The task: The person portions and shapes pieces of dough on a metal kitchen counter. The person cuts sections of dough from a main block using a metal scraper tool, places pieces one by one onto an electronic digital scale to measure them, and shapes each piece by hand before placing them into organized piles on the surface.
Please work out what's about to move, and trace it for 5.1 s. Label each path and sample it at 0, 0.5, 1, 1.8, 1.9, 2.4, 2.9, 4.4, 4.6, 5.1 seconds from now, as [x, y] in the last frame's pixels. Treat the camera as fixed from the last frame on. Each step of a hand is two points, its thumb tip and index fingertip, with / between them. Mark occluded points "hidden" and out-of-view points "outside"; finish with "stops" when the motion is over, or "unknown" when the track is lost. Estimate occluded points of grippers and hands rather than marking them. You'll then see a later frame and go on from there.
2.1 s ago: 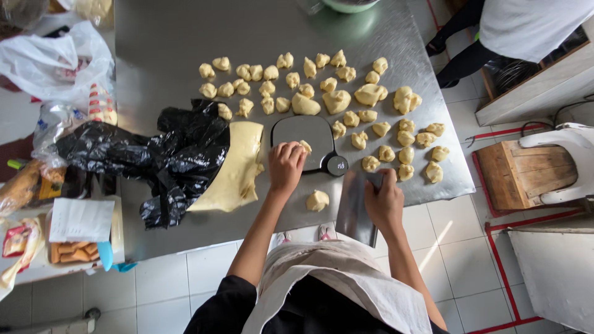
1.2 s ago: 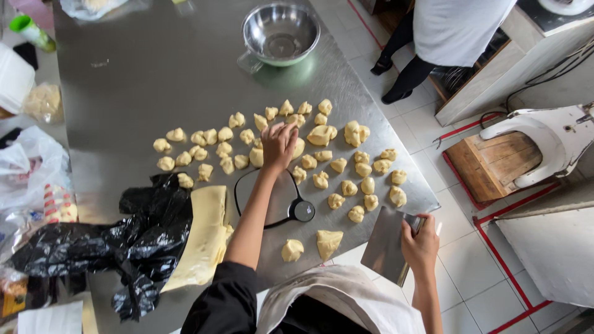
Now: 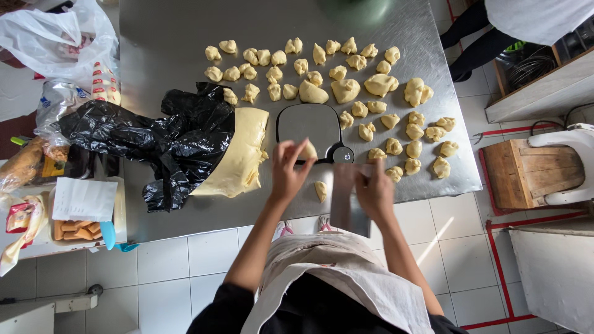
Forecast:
metal dough scraper: [351, 199] [387, 216] [380, 220] [329, 201] [339, 208] [377, 211] [400, 201] [396, 196] [399, 206] [367, 211]
small dough piece: [307, 150] [315, 140] [315, 140] [315, 140] [315, 140] [314, 138] [272, 38] stops
small dough scrap: [320, 191] [320, 191] [332, 192] [330, 191] [330, 190] [329, 190] [329, 190] hidden hidden hidden
left hand: [313, 160]/[304, 142] [332, 202]/[314, 190] [328, 199]/[327, 192] [318, 200]/[315, 196] [314, 189]/[311, 188] [316, 153]/[314, 146] [315, 172]/[309, 168] [333, 202]/[338, 186] [348, 207]/[345, 194] [345, 200]/[342, 185]
right hand: [358, 173]/[367, 165] [401, 192]/[413, 188] [392, 196]/[404, 190] [329, 189]/[332, 180] [334, 183]/[339, 174] [385, 184]/[396, 176] [412, 176]/[424, 171] [407, 172]/[420, 168] [411, 182]/[423, 177] [366, 194]/[372, 188]

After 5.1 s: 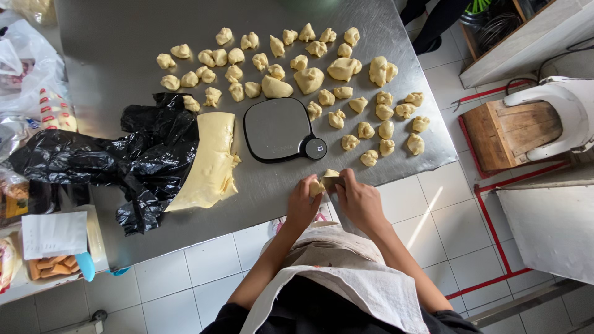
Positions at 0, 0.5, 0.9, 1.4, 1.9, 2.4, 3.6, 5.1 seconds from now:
metal dough scraper: [342, 202] [336, 202] [369, 194] [375, 197] [344, 206] [315, 184] [359, 191] [391, 189]
wedge-shaped dough chunk: [325, 182] [328, 183] [331, 184] [338, 188] [318, 189] hidden [323, 187] [323, 187]
small dough piece: hidden [294, 165] [273, 127] [268, 129] [268, 129] [267, 137] [262, 127] [252, 36]
left hand: [321, 193]/[316, 179] [290, 171]/[288, 158] [291, 154]/[278, 134] [329, 196]/[327, 181] [314, 194]/[312, 189] [258, 141]/[257, 129] [307, 186]/[305, 185] [230, 40]/[234, 23]
right hand: [338, 185]/[344, 178] [336, 176]/[340, 164] [375, 169]/[388, 161] [382, 172]/[394, 164] [347, 179]/[356, 171] [312, 161]/[318, 148] [364, 164]/[373, 158] [404, 164]/[415, 161]

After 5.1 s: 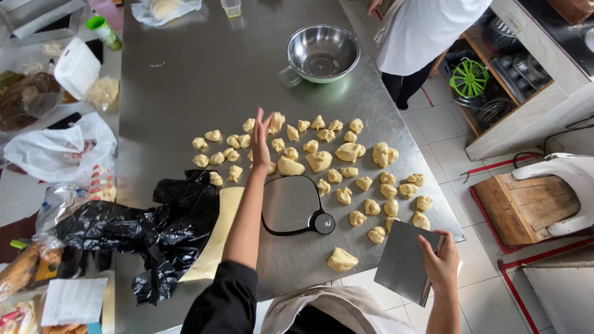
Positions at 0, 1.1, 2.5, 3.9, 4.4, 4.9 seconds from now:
metal dough scraper: [408, 262] [353, 278] [367, 279] [366, 276] [389, 257] [397, 272]
wedge-shaped dough chunk: [342, 260] [334, 258] [333, 254] [323, 261] stops
left hand: [257, 126]/[260, 111] [336, 269]/[335, 249] [325, 258]/[325, 252] [282, 216]/[276, 209] [266, 225]/[261, 222] [294, 200]/[284, 191]
right hand: [419, 236]/[430, 233] [351, 248]/[356, 241] [371, 251]/[378, 243] [371, 250]/[380, 240] [397, 231]/[406, 223] [407, 246]/[418, 242]

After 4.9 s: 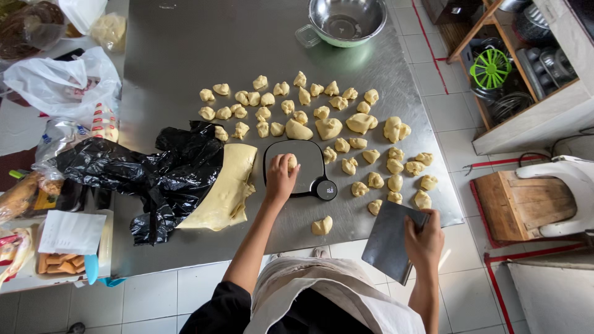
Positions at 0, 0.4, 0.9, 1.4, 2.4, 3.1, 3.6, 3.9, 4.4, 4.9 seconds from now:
metal dough scraper: [394, 241] [407, 239] [387, 221] [346, 242] [389, 249] [363, 245] [315, 204] [309, 200] [317, 195] [388, 225]
small dough piece: [291, 161] [245, 85] [239, 84] stops
small dough piece: hidden hidden hidden hidden [298, 173] [298, 173] [289, 180] [280, 188] [287, 178] [287, 178]
left hand: [299, 165]/[290, 154] [218, 75]/[227, 75] [323, 202]/[317, 191] [326, 233]/[324, 220] [327, 228]/[334, 215] [317, 212]/[310, 203] [289, 185]/[285, 180] [287, 189]/[280, 182] [284, 211]/[282, 205] [330, 228]/[326, 214]
right hand: [408, 217]/[419, 215] [423, 216]/[436, 214] [401, 198]/[413, 191] [338, 217]/[343, 209] [399, 223]/[410, 221] [367, 218]/[378, 212] [308, 178]/[313, 168] [294, 175]/[298, 165] [320, 170]/[330, 162] [400, 200]/[412, 198]

